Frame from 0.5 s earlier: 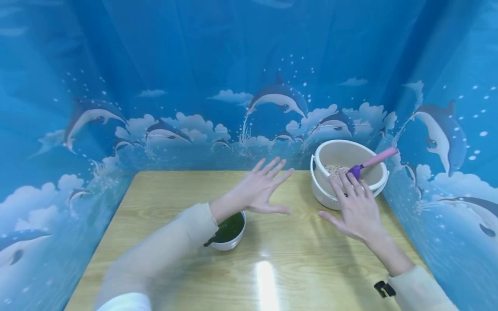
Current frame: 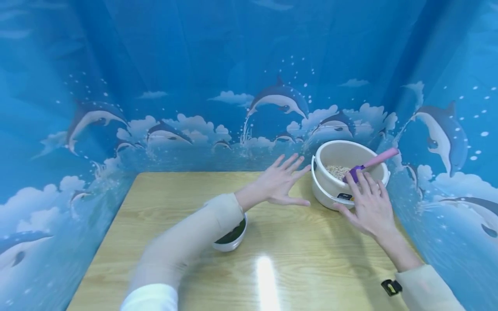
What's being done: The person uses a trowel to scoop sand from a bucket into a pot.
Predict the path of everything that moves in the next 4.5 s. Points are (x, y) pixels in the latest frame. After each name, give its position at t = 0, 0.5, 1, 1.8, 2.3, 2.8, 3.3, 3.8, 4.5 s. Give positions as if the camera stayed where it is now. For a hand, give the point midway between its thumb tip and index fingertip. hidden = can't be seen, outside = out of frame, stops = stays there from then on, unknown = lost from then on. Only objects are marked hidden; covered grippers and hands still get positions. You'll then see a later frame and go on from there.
white plastic bucket: (350, 174) (350, 174) (350, 174) (349, 173) (344, 174) (339, 174) (333, 177) (326, 179) (316, 181)
right hand: (340, 188) (349, 186) (356, 180) (359, 180) (358, 182) (354, 183) (349, 185) (343, 187) (332, 190)

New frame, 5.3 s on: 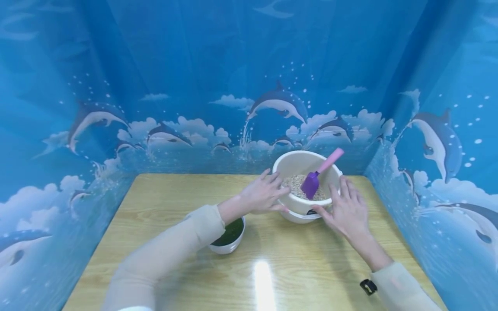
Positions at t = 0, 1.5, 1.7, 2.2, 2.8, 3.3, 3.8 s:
white plastic bucket: (307, 186) (295, 186) (294, 185) stops
left hand: (290, 200) (278, 203) (279, 203) (281, 202) (284, 201) (286, 196) (279, 183)
right hand: (322, 194) (310, 194) (310, 192) (311, 188) (312, 185) (313, 185) (312, 177)

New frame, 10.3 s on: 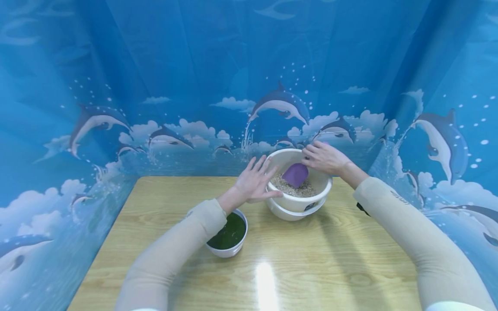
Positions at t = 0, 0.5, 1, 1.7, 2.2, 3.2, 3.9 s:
purple trowel with pink handle: (305, 165) (305, 164) (306, 164) (306, 171) (305, 173) (300, 179) (300, 181)
right hand: (309, 159) (310, 159) (311, 161) (309, 168) (308, 170) (302, 179) (298, 182)

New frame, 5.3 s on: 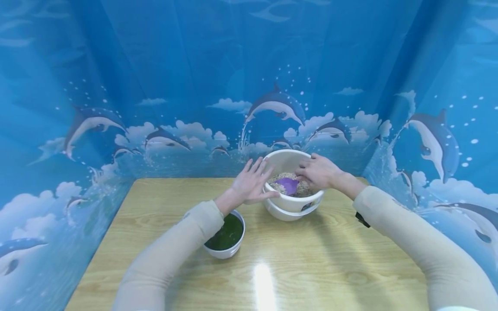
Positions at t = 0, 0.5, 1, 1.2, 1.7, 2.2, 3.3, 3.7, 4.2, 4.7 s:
right hand: (297, 180) (299, 179) (303, 178) (304, 178) (306, 177) (307, 176) (308, 174) (307, 174) (305, 174) (301, 175)

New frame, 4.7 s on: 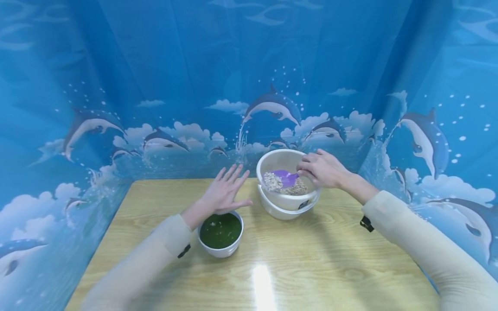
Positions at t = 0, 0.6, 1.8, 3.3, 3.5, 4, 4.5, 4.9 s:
purple trowel with pink handle: (296, 176) (290, 179) (275, 192) (255, 208) (253, 210) (249, 212) (244, 215) (242, 215)
left hand: (250, 186) (234, 201) (208, 225) stops
right hand: (297, 174) (291, 178) (276, 190) (256, 205) (254, 206) (250, 209) (245, 211) (243, 212)

